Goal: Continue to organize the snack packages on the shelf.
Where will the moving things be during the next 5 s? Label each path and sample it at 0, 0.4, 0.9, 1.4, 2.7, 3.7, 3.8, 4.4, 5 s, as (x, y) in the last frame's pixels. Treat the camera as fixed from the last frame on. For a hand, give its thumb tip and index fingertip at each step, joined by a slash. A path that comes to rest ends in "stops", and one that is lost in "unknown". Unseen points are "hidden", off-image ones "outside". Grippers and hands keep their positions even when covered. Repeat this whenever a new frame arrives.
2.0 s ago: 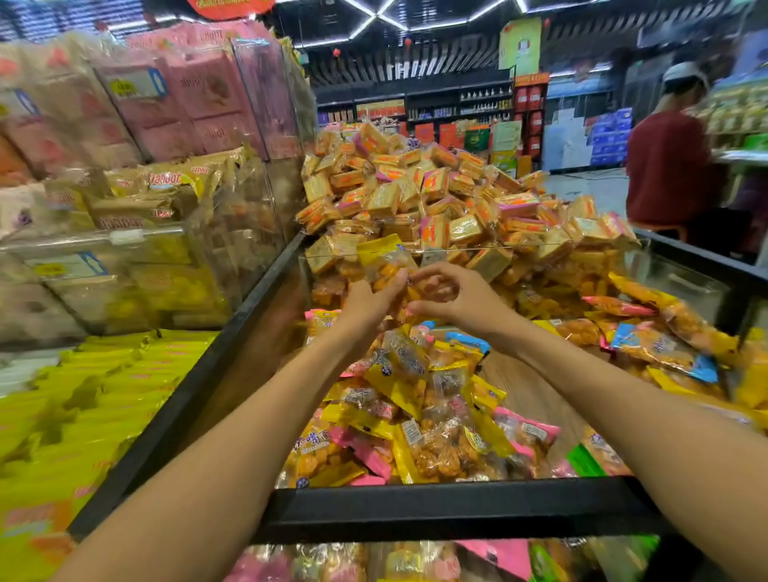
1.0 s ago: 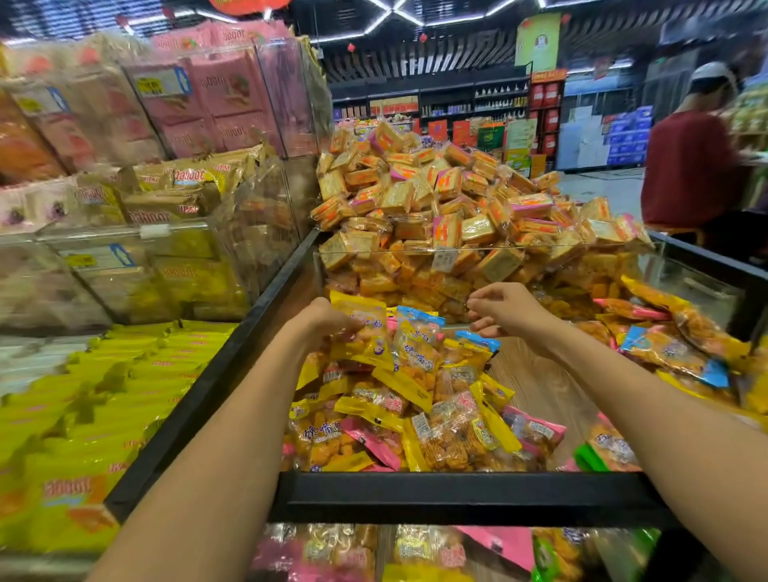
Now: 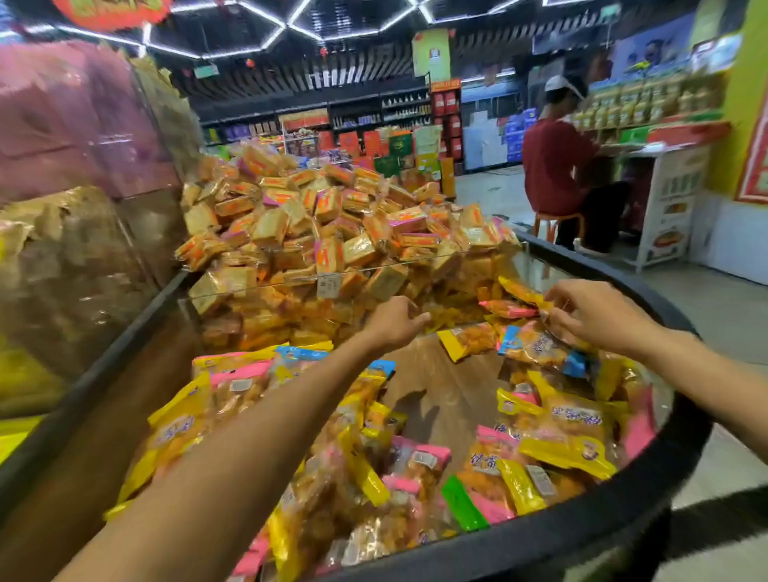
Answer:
blue-edged snack packet: (542, 350) (548, 351) (513, 330) (318, 375) (273, 374) (292, 320) (297, 311) (267, 314) (290, 385)
left hand: (430, 313)/(417, 325) (540, 347)/(519, 352) (502, 328)/(487, 310) (304, 370)/(291, 346) (255, 323)/(265, 325) (279, 364)/(270, 329) (274, 335)/(260, 315) (263, 312)/(277, 316) (286, 375)/(265, 322)
right hand: (549, 310)/(548, 306) (558, 300)/(556, 295) (568, 308)/(567, 304) (417, 314)/(422, 308) (283, 354)/(289, 347) (296, 348)/(301, 324) (300, 337)/(309, 314) (287, 308)/(304, 289) (354, 316)/(357, 306)

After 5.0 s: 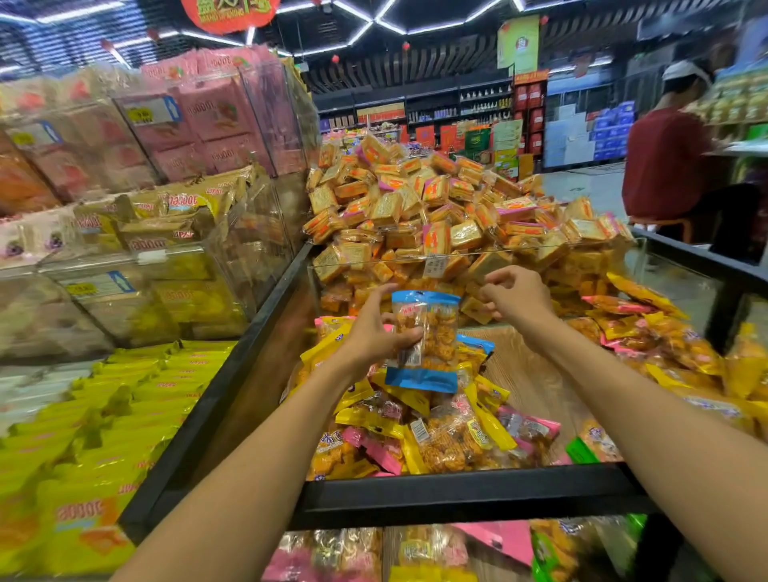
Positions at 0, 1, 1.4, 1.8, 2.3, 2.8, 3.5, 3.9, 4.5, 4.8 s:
blue-edged snack packet: (425, 341) (424, 402) stops
yellow snack packet: (582, 329) (582, 329) (573, 331) (569, 343) (575, 331) (484, 299) (430, 324) (417, 312) (431, 288) (438, 280)
left hand: (422, 332)/(402, 286) (514, 315)/(493, 305) (585, 314)/(570, 306) (588, 342)/(567, 325) (580, 334)/(574, 301) (476, 296)/(457, 274) (404, 275)/(407, 285) (388, 266)/(386, 271) (423, 339)/(404, 291) (422, 314)/(404, 278)
right hand: (482, 287)/(483, 280) (664, 320)/(656, 306) (649, 327)/(640, 309) (653, 323)/(643, 307) (664, 323)/(661, 307) (496, 261)/(514, 287) (426, 288)/(426, 292) (425, 348)/(414, 316) (434, 331)/(439, 287) (446, 320)/(451, 274)

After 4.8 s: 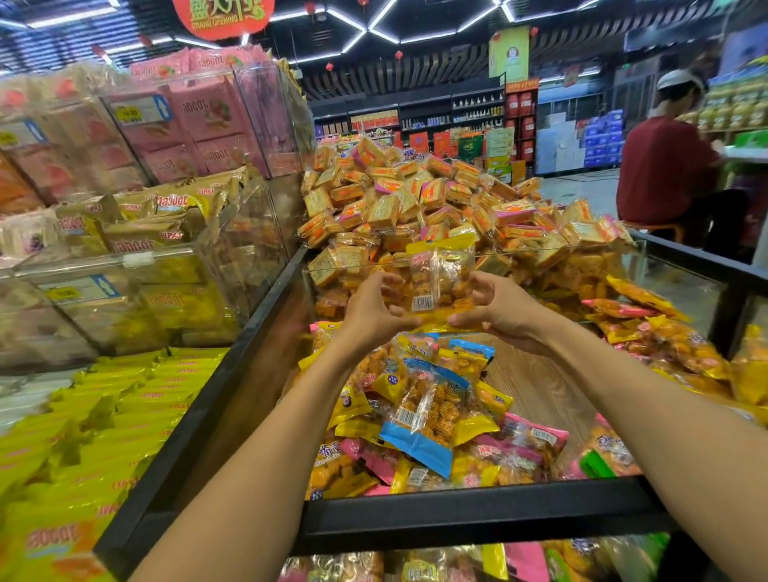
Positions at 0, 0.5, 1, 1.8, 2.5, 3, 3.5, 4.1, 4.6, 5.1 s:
yellow snack packet: (440, 283) (405, 280) (431, 297) (352, 310) (352, 319) (388, 313) (388, 313) (388, 313) hidden hidden
yellow snack packet: hidden hidden hidden hidden hidden (686, 334) (693, 342) (666, 305) (490, 328) (471, 340)
left hand: (424, 319)/(404, 281) (413, 267)/(389, 270) (426, 304)/(399, 270) (338, 312)/(329, 297) (336, 321)/(327, 317) (561, 287)/(551, 299) (680, 325)/(660, 338) (629, 291)/(621, 273) (461, 316)/(462, 298) (442, 293)/(446, 305)
right hand: (449, 324)/(453, 277) (417, 301)/(420, 277) (428, 300)/(446, 292) (550, 292)/(544, 290) (589, 292)/(584, 292) (706, 302)/(695, 296) (715, 300)/(703, 290) (716, 300)/(707, 288) (480, 290)/(474, 299) (476, 287)/(472, 305)

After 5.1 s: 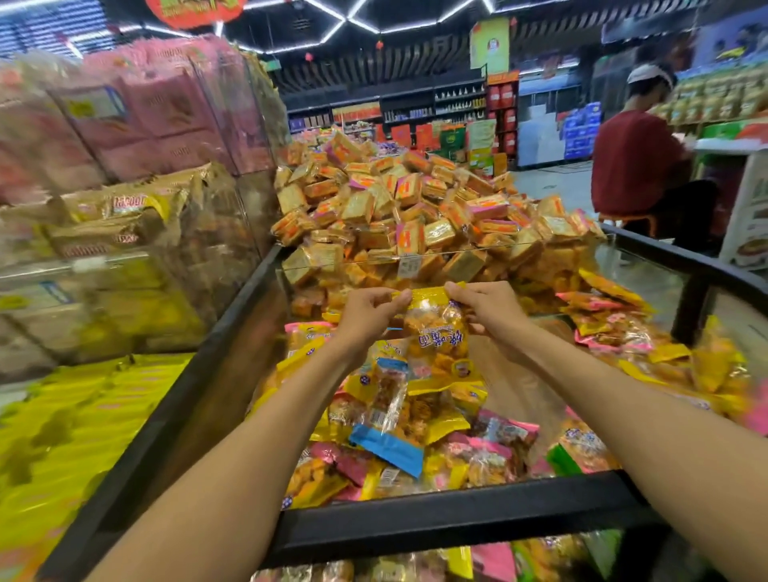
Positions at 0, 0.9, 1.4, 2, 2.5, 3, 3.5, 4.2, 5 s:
yellow snack packet: (438, 340) (426, 285) (422, 284) (437, 271) (409, 281) (416, 292) (338, 348) (348, 375) (348, 375)
left hand: (410, 292)/(415, 304) (426, 339)/(414, 317) (400, 338)/(397, 326) (418, 281)/(407, 272) (412, 279)/(414, 288) (416, 293)/(389, 271) (329, 334)/(312, 323) (316, 321)/(300, 312) (613, 387)/(595, 374)
right hand: (445, 285)/(442, 303) (431, 334)/(420, 310) (427, 331)/(420, 300) (431, 285)/(441, 271) (430, 269)/(435, 259) (417, 287)/(428, 281) (440, 306)/(437, 297) (509, 282)/(502, 276) (644, 318)/(638, 307)

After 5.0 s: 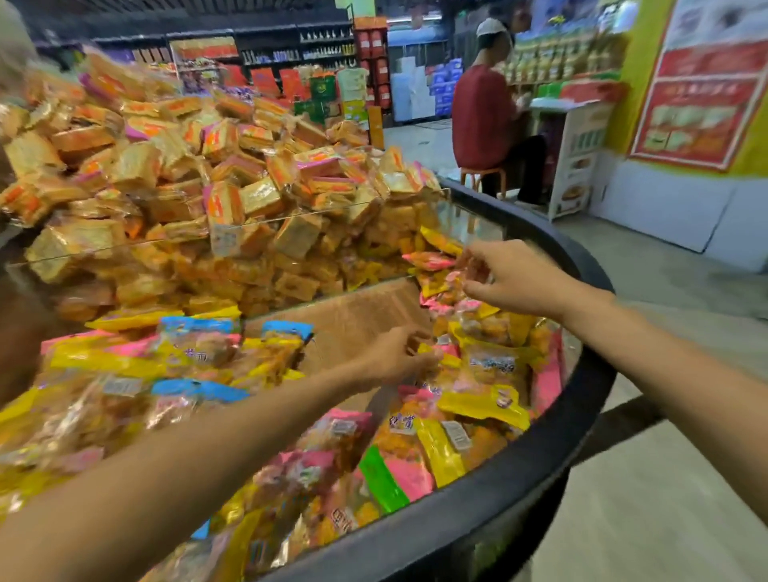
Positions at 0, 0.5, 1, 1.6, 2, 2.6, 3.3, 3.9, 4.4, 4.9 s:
yellow snack packet: (434, 367) (430, 354) (265, 288) (138, 353) (118, 351) (107, 294) (114, 287) (52, 280) (94, 291) outside
left hand: (441, 355)/(429, 341) (428, 351)/(420, 330) (259, 254)/(237, 235) (144, 297)/(119, 271) (89, 277)/(102, 320) (126, 314)/(124, 284) (133, 338)/(105, 274) (82, 260)/(108, 264) (103, 289)/(59, 227) outside
right hand: (460, 281)/(455, 269) (466, 281)/(458, 268) (394, 252)/(394, 239) (177, 270)/(171, 287) (136, 291)/(151, 291) (170, 356)/(146, 320) (165, 341)/(160, 285) (120, 263)/(134, 233) (126, 275)/(163, 268) (218, 280)/(215, 274)

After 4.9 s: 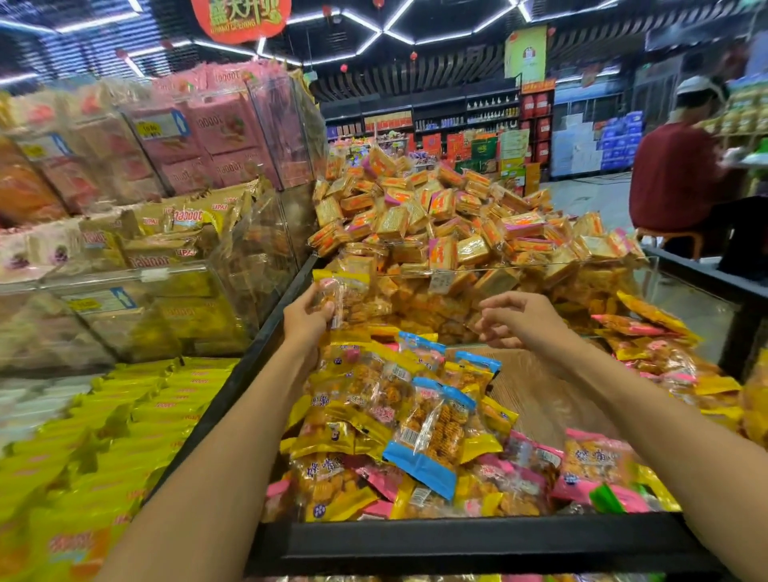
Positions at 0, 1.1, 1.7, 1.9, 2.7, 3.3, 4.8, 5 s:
yellow snack packet: (343, 300) hidden (398, 332) (398, 332) hidden hidden hidden hidden
pink snack packet: (593, 466) (593, 466) (599, 471) (603, 464) (491, 346) (469, 353) (461, 297) (439, 296)
left hand: (329, 304)/(316, 283) (499, 301)/(498, 303) (577, 453)/(567, 436) (603, 455)/(562, 435) (476, 342)/(469, 320) (445, 305)/(452, 325) (446, 311)/(430, 296) (451, 295)/(443, 300)
right hand: (484, 313)/(479, 308) (656, 326)/(649, 319) (638, 352)/(622, 338) (638, 352)/(622, 338) (509, 286)/(511, 301) (467, 311)/(461, 320) (464, 316)/(469, 296) (443, 328)/(450, 289)

